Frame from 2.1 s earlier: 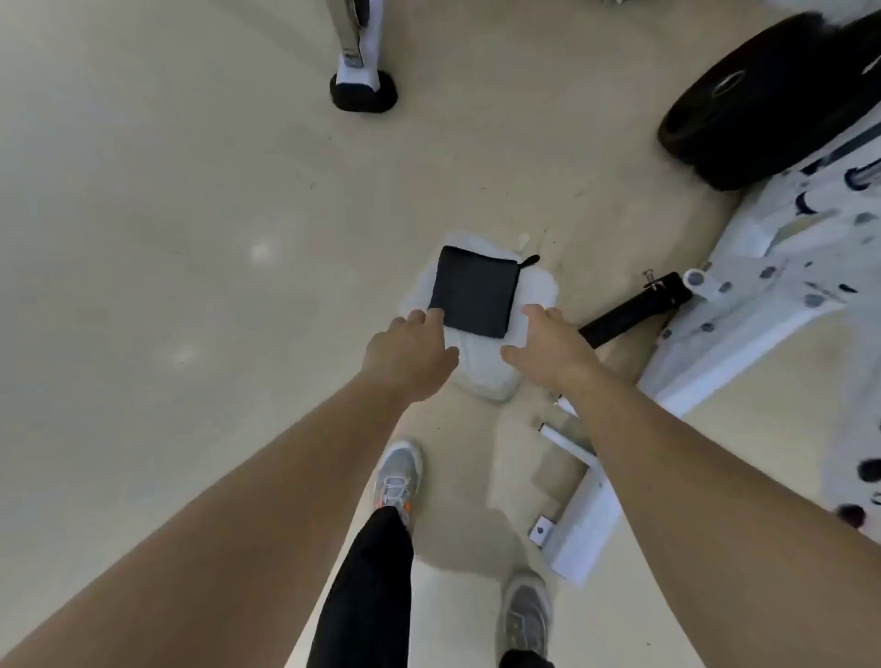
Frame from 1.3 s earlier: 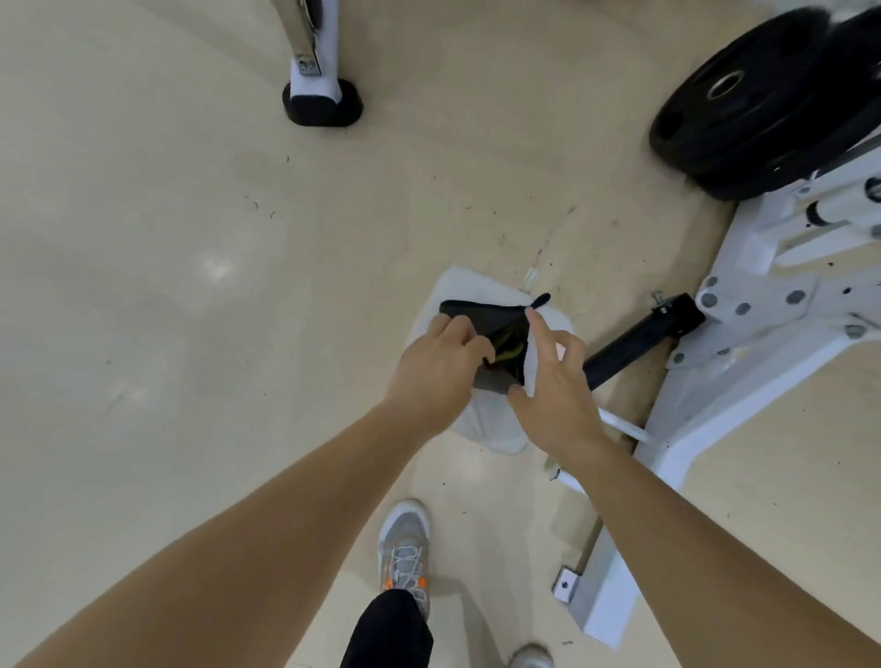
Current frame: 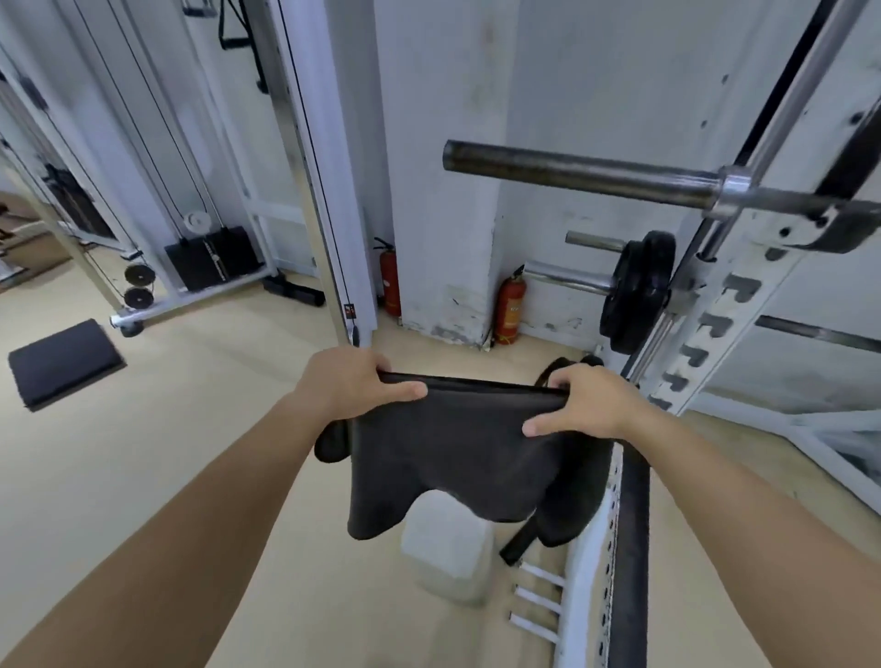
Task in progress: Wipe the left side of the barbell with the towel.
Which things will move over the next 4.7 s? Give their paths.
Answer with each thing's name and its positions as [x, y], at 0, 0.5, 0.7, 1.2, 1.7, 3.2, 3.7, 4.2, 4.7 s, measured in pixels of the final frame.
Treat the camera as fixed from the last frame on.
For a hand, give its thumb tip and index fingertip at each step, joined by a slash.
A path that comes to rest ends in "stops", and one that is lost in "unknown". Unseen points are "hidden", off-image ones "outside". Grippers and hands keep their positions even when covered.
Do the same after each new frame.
dark gray and green towel: [475, 443] [527, 285] [552, 227] [567, 195] [486, 179] [562, 191] [509, 188] [630, 206] [472, 180]
left hand: [425, 384]/[381, 396] [449, 236]/[432, 237] [478, 132]/[458, 125] [544, 179]/[526, 162] [480, 180]/[470, 159] [556, 184]/[543, 164] [485, 190]/[490, 179] [623, 190]/[620, 175] [467, 182]/[469, 157]
right hand: [521, 427]/[554, 413] [620, 262]/[628, 270] [643, 146]/[687, 130] [585, 203]/[606, 163] [487, 174]/[499, 156] [556, 185]/[569, 178] [526, 194]/[535, 166] [639, 204]/[648, 184] [486, 173]/[487, 151]

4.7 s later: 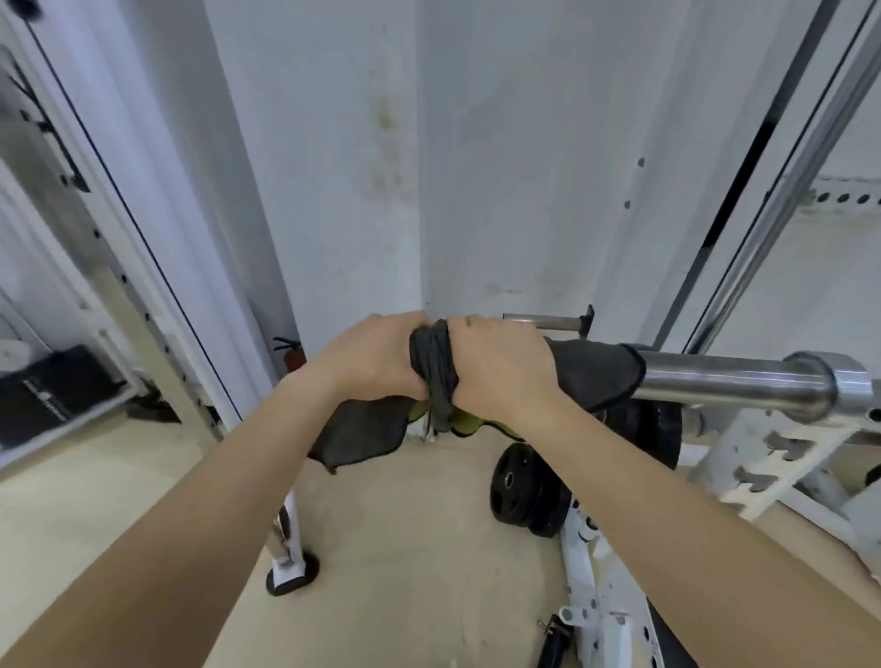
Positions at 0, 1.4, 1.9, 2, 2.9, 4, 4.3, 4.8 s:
dark gray and green towel: [435, 369] [417, 374] [467, 374] [499, 371] [711, 413] [732, 383] [741, 389] [741, 391]
left hand: [436, 394]/[430, 349] [399, 378]/[395, 342] [431, 334]/[452, 320] [450, 333]/[464, 324] [695, 344]/[734, 350] [757, 413]/[701, 359] [723, 403]/[698, 365] [715, 391]/[706, 359]
right hand: [461, 369]/[455, 333] [421, 381]/[405, 334] [475, 388]/[472, 337] [516, 390]/[519, 341] [792, 402]/[773, 417] [745, 416]/[763, 383] [741, 409]/[769, 382] [752, 416]/[782, 388]

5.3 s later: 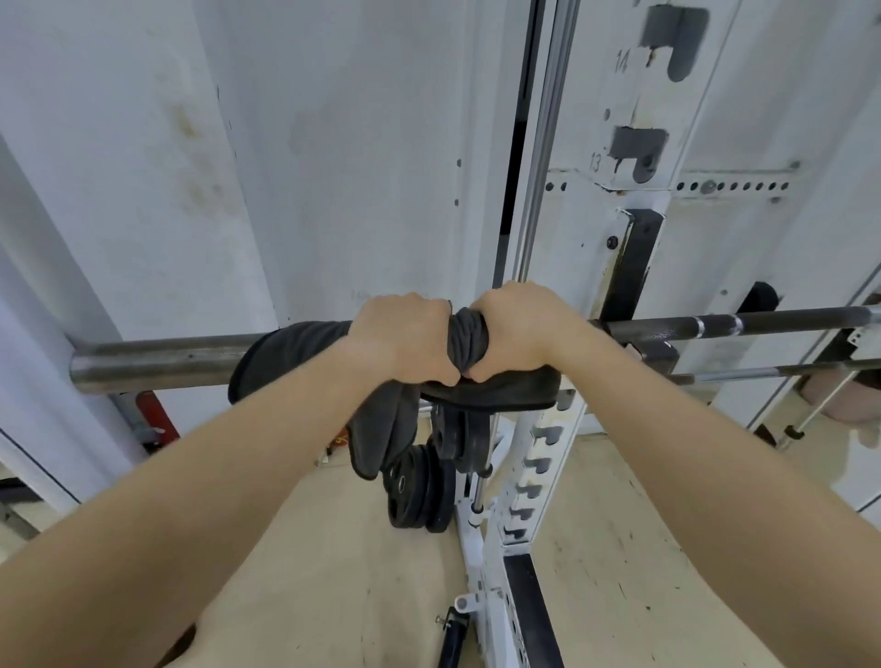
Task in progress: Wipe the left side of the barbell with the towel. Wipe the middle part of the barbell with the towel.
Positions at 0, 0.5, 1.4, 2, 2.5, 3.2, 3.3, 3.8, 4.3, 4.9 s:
dark gray and green towel: [465, 347] [472, 344] [472, 355] [517, 477] [717, 520] [861, 537] [873, 495] outside [849, 311] [723, 337]
left hand: [454, 372]/[436, 338] [458, 379]/[441, 346] [464, 364]/[464, 311] [494, 456]/[487, 451] [690, 528]/[687, 505] [876, 427]/outside outside [858, 311]/[805, 375] [741, 297]/[732, 287] [693, 340]/[681, 324]
right hand: [463, 370]/[486, 343] [461, 371]/[483, 340] [534, 345]/[533, 291] [577, 383]/[574, 387] [788, 423]/[785, 428] outside outside outside outside [747, 334]/[747, 318]

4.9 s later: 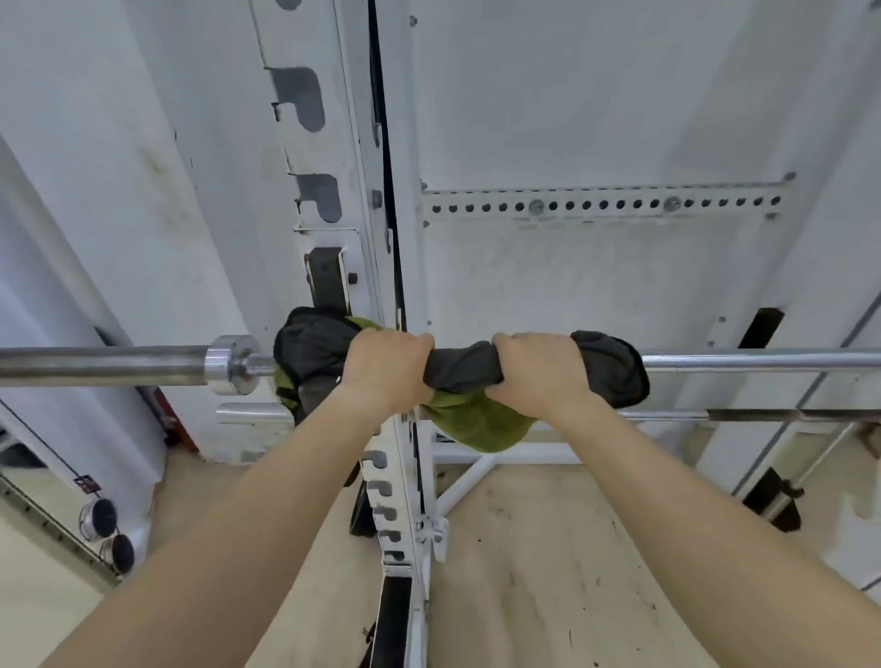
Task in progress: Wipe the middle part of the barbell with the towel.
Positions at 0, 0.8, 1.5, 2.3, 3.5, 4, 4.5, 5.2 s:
dark gray and green towel: [464, 375] [565, 368] [540, 368] [238, 310] [225, 382] [245, 392] [259, 386] [286, 363]
left hand: [430, 375]/[419, 358] [548, 364]/[533, 351] [534, 375]/[523, 361] [177, 316]/[174, 285] unknown
right hand: [486, 373]/[500, 355] [589, 369]/[613, 362] [560, 388]/[575, 366] [278, 291]/[252, 267] [210, 398]/[227, 333] [204, 342]/[268, 362] [271, 378]/[253, 331] [303, 344]/[314, 355]

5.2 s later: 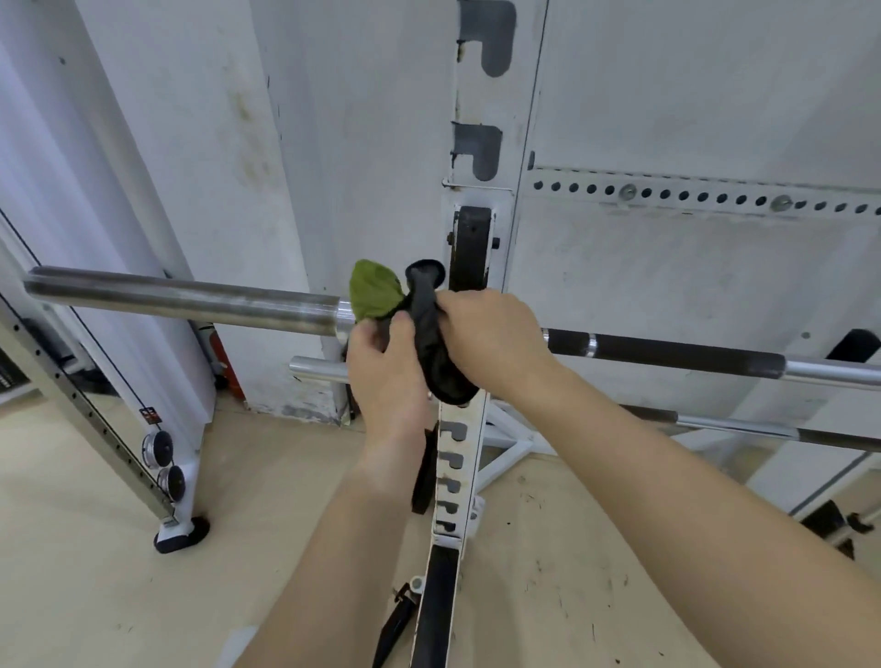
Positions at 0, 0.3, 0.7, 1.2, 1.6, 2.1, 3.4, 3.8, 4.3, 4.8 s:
dark gray and green towel: [425, 324] [564, 320] [605, 350] [712, 372] [686, 379] [625, 372] [828, 395] outside outside outside
left hand: [398, 316]/[406, 321] [547, 317]/[517, 318] [599, 325]/[571, 318] [728, 336]/[692, 342] [682, 329]/[646, 354] [759, 321]/[709, 360] [822, 346]/[800, 349] outside outside outside
right hand: [444, 306]/[449, 318] [621, 325]/[647, 329] [634, 381]/[632, 323] [800, 389]/[815, 340] [676, 396]/[715, 328] [756, 376]/[781, 333] outside/[880, 369] outside outside outside

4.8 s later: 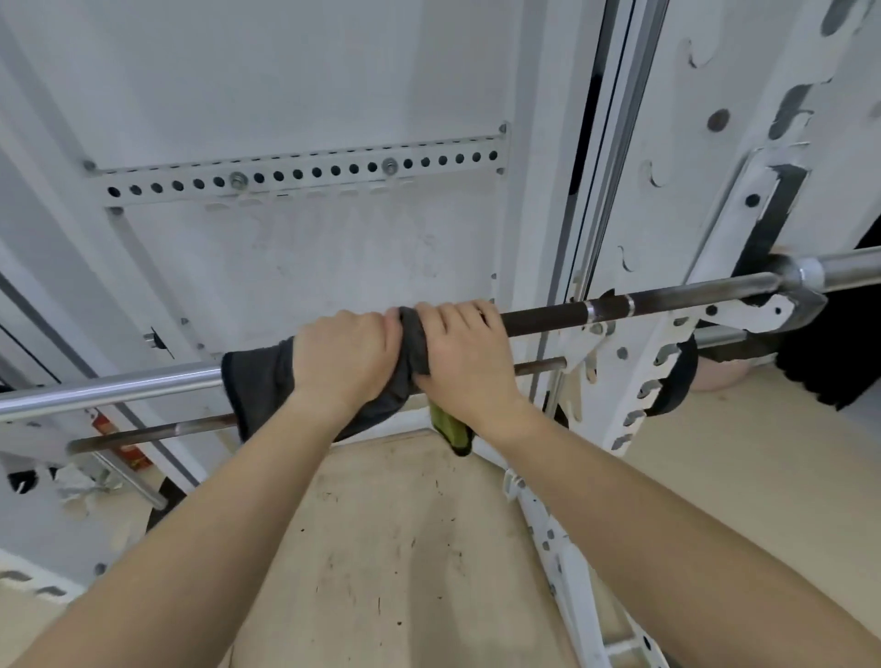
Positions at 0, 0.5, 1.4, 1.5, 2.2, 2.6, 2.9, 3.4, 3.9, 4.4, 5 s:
dark gray and green towel: [399, 365] [467, 349] [619, 331] [567, 333] [664, 342] [604, 331] [633, 349] [697, 302] [546, 341] [762, 371] outside
left hand: [378, 326]/[372, 346] [545, 293]/[539, 313] [610, 283]/[591, 297] [657, 280]/[643, 285] [669, 281]/[653, 286] [707, 289]/[670, 299] [613, 320]/[601, 299] [703, 293]/[683, 294] [541, 311]/[522, 324] [741, 330]/[738, 318] outside
right hand: [423, 356]/[427, 321] [618, 303]/[606, 283] [670, 301]/[657, 285] [738, 296]/[718, 280] [718, 302]/[705, 269] [732, 310]/[730, 274] [662, 353]/[665, 284] [743, 295]/[706, 296] [560, 326]/[532, 323] [817, 399]/[808, 356] outside

